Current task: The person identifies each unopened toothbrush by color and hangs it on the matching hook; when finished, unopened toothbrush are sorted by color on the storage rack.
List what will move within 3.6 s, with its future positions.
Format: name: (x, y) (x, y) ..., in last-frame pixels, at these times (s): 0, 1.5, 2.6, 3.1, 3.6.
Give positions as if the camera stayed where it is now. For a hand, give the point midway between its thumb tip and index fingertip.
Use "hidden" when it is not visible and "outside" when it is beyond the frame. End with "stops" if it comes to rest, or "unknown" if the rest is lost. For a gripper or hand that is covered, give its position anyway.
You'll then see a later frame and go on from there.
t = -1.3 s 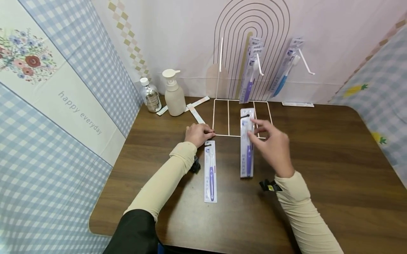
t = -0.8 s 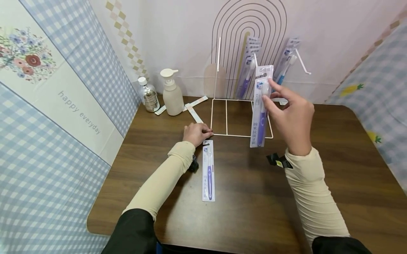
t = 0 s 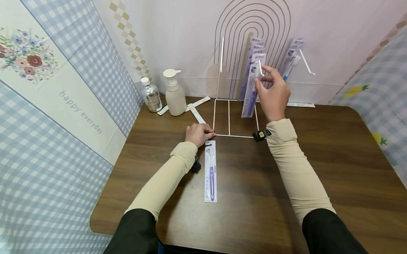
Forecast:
packaged purple toothbrush: (252, 86) (249, 76) (249, 76) (249, 76) hidden
packaged purple toothbrush: (211, 171) (211, 170) (251, 125) (256, 106) (251, 91)
right hand: (260, 72) (213, 149) (257, 108) (265, 86) (259, 78)

